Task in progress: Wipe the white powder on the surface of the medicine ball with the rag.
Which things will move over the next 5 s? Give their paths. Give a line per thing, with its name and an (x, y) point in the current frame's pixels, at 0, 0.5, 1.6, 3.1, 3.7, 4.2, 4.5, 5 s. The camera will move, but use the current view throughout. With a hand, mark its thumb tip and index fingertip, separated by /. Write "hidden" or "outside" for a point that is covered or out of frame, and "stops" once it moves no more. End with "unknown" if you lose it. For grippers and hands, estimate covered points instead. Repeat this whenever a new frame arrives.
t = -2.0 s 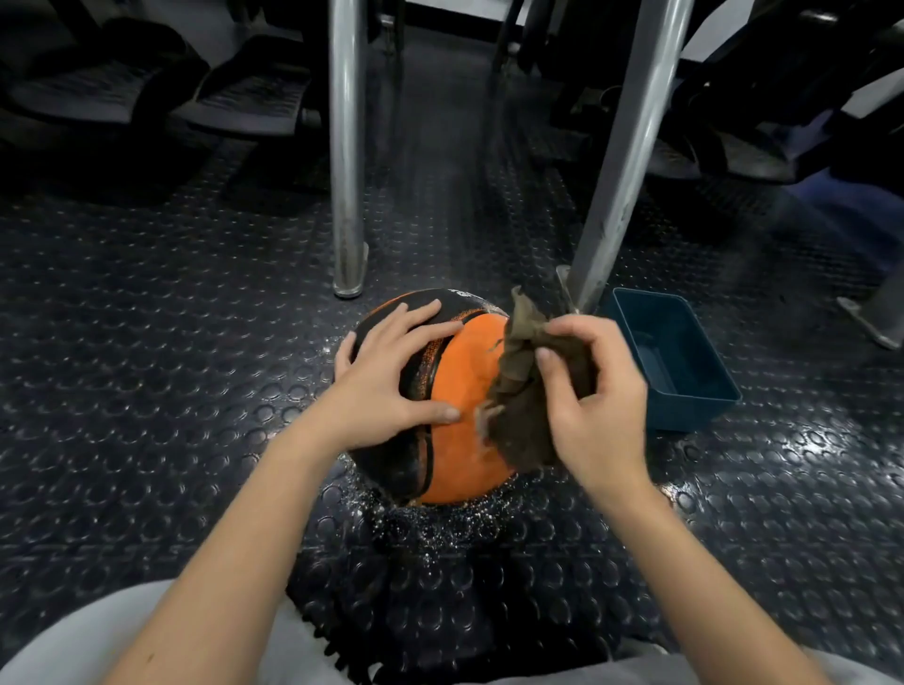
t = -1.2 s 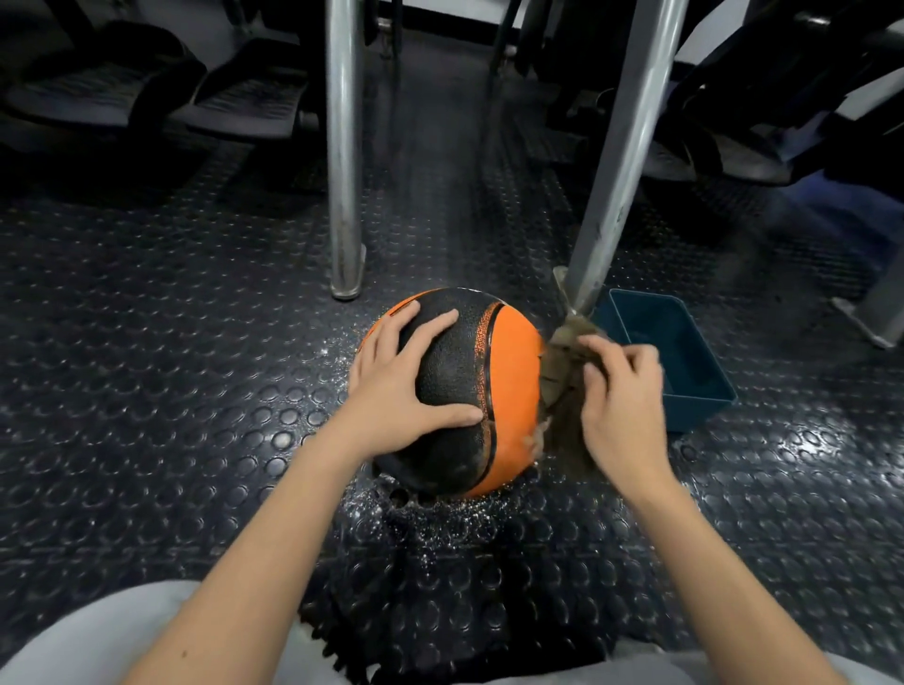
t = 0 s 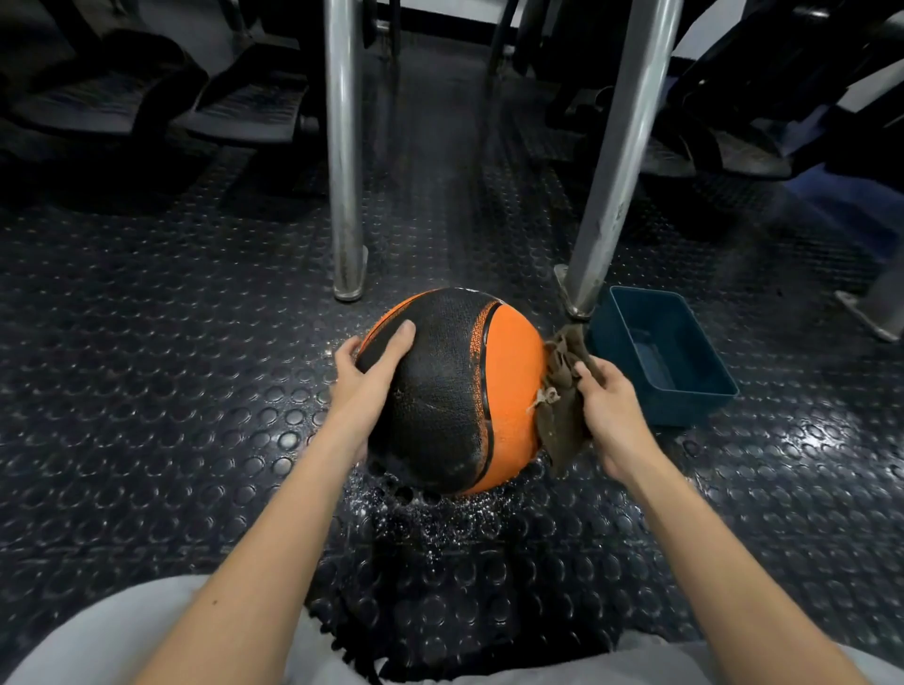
orange and black medicine ball: (451, 393) (483, 413) (444, 418) (460, 426) stops
olive-brown rag: (568, 397) (596, 418) (608, 420) (586, 407) (542, 416) (579, 421) (566, 426) (584, 419)
left hand: (423, 323)/(375, 333) (431, 353)/(410, 352) (477, 365)/(444, 316) (482, 360)/(478, 333) (481, 363)/(476, 334) (505, 369)/(499, 338) stops
right hand: (574, 363)/(562, 356) (613, 381)/(600, 376) (636, 369)/(624, 368) (598, 361)/(588, 331) (543, 377)/(513, 360) (589, 374)/(559, 358) (568, 383)/(537, 368) (603, 367)/(572, 349)

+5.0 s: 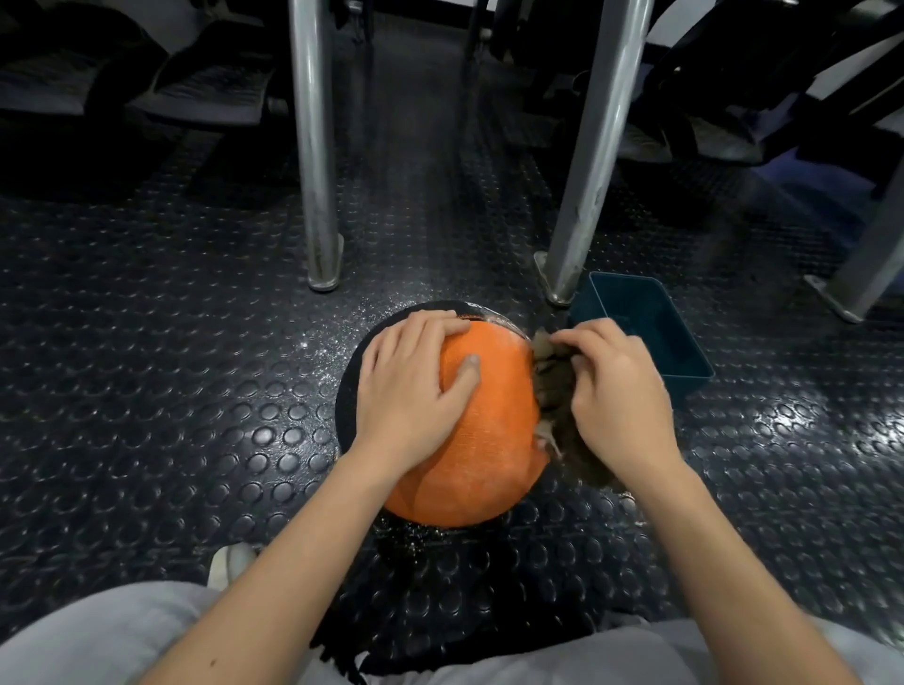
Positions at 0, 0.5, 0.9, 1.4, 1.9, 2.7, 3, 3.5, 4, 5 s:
olive-brown rag: (564, 404) (533, 395) (526, 393) (534, 410) (567, 420) (571, 391) (617, 386) (551, 401) (570, 388) (526, 385)
left hand: (476, 353)/(472, 322) (473, 352)/(467, 321) (475, 352)/(470, 321) (478, 352)/(474, 322) (467, 351)/(465, 325) (487, 361)/(431, 302) (503, 395)/(475, 317) (451, 325)/(474, 309) (479, 349)/(470, 318) (476, 350)/(471, 321)
right hand: (582, 351)/(551, 333) (542, 349)/(509, 331) (538, 350)/(506, 334) (542, 364)/(505, 355) (575, 367)/(540, 359) (577, 342)/(558, 316) (631, 330)/(615, 313) (543, 397)/(520, 348) (589, 381)/(557, 345) (550, 377)/(499, 358)

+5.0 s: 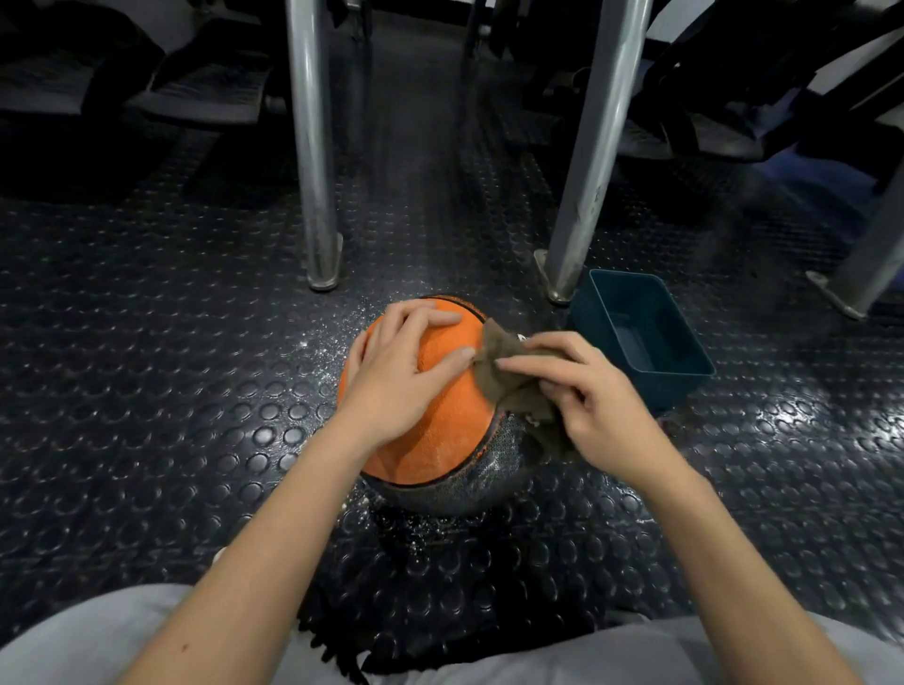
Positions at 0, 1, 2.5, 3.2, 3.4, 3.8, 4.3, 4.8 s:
olive-brown rag: (525, 384) (568, 360) (574, 386) (528, 367) (582, 376) (580, 399) (571, 376) (566, 392)
left hand: (475, 350)/(470, 320) (479, 347)/(472, 314) (480, 349)/(470, 317) (481, 350)/(475, 321) (484, 349)/(475, 317) (479, 347)/(468, 316) (524, 402)/(504, 306) (522, 412)/(495, 306)
right hand: (550, 376)/(498, 358) (597, 351)/(561, 313) (600, 368)/(557, 345) (558, 361)/(507, 343) (610, 359)/(572, 329) (599, 368)/(572, 337) (580, 352)/(565, 307) (575, 372)/(541, 347)

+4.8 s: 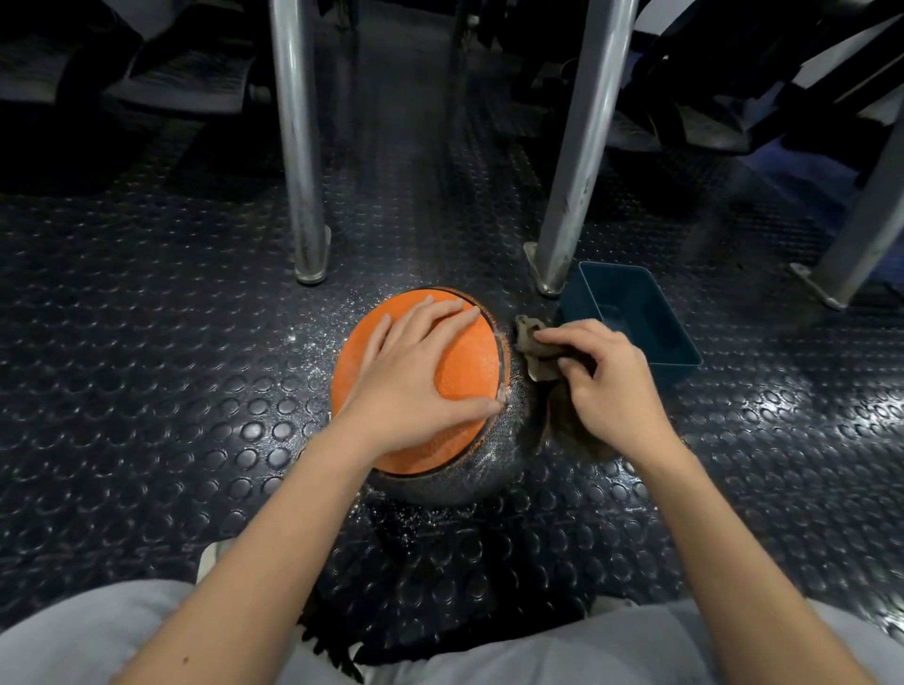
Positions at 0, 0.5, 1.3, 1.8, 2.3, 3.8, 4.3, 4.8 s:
olive-brown rag: (555, 383) (509, 359) (540, 365) (534, 370) (526, 364) (518, 370) (533, 368) (539, 362)
right hand: (565, 362)/(531, 337) (531, 360)/(489, 336) (557, 358)/(519, 332) (541, 355)/(503, 331) (538, 353)/(496, 336) (539, 365)/(496, 355) (538, 345)/(505, 322) (534, 346)/(529, 305)

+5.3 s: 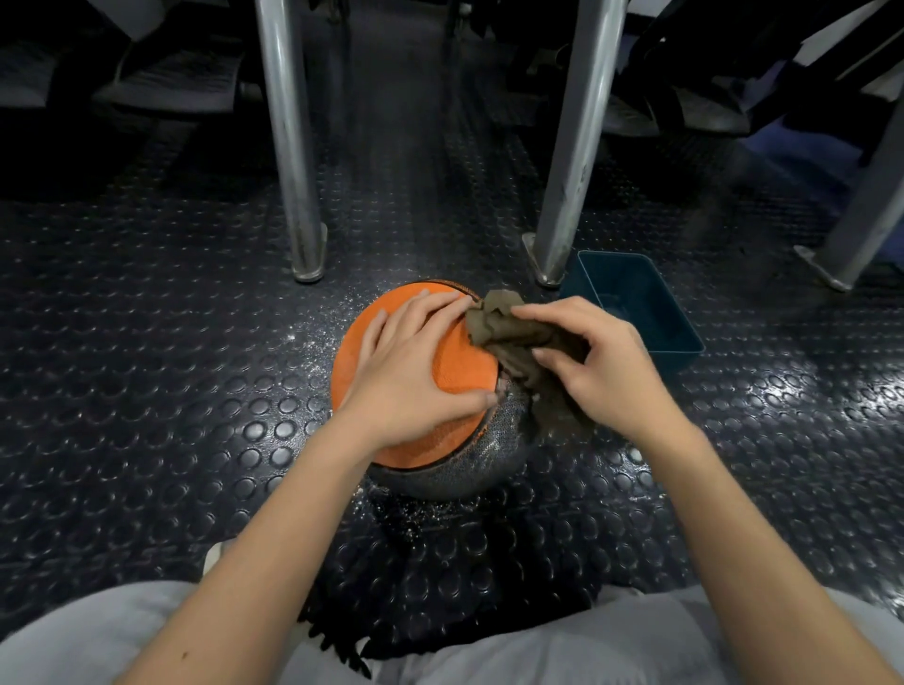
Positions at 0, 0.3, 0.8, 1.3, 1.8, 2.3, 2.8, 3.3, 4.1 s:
olive-brown rag: (524, 352) (559, 363) (556, 362) (548, 367) (556, 371) (563, 390) (566, 393) (522, 342) (510, 346)
left hand: (508, 398)/(480, 290) (515, 403)/(486, 293) (510, 399)/(489, 292) (506, 393)/(483, 290) (516, 399)/(495, 292) (508, 396)/(484, 290) (506, 398)/(480, 289) (504, 417)/(470, 284) (493, 425)/(480, 290)
right hand: (535, 353)/(510, 305) (560, 347)/(551, 325) (569, 355)/(541, 304) (567, 349)/(537, 309) (575, 348)/(542, 313) (568, 352)/(542, 329) (567, 360)/(541, 338) (541, 330)/(506, 316) (529, 355)/(488, 348)

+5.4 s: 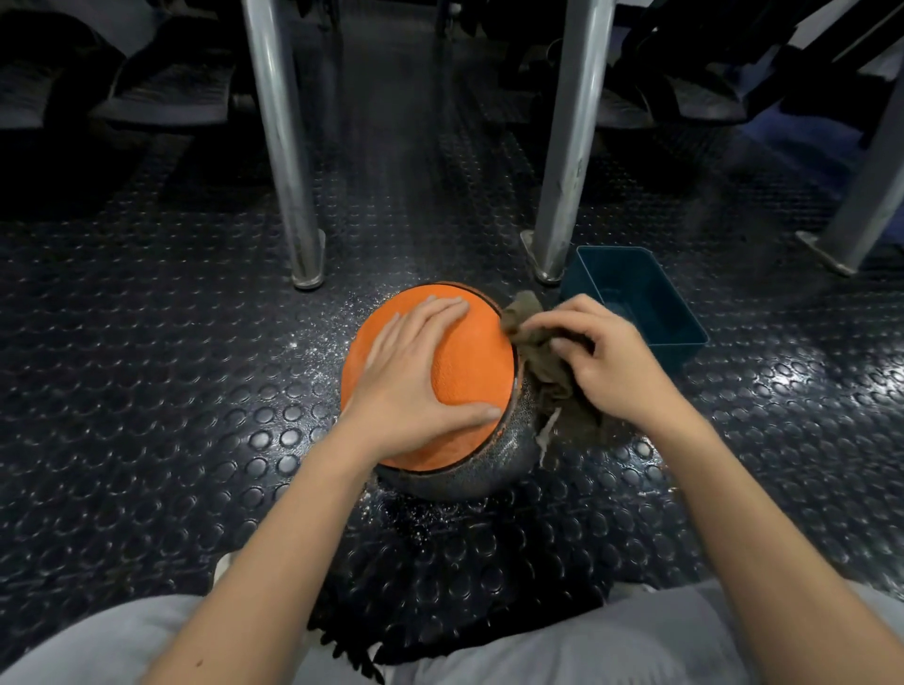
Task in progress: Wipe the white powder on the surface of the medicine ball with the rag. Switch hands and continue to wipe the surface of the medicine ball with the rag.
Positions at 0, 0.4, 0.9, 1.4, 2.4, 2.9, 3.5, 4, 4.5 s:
orange and black medicine ball: (446, 391) (445, 390) (438, 385) (441, 385) (464, 396) (464, 396) (462, 395) (462, 393) (452, 391)
olive-brown rag: (549, 370) (547, 371) (553, 376) (573, 378) (528, 327) (529, 323) (606, 308) (479, 338) (460, 332)
left hand: (515, 417)/(479, 296) (501, 409)/(475, 294) (477, 391)/(448, 285) (472, 382)/(437, 280) (512, 412)/(473, 292) (508, 414)/(468, 293) (501, 376)/(470, 294) (469, 329)/(447, 312) (458, 326)/(456, 281)
right hand: (555, 345)/(519, 331) (553, 344)/(523, 327) (556, 355)/(527, 336) (587, 346)/(554, 327) (558, 330)/(515, 328) (563, 336)/(517, 330) (613, 271)/(610, 225) (533, 288)/(519, 254) (507, 329)/(500, 281)

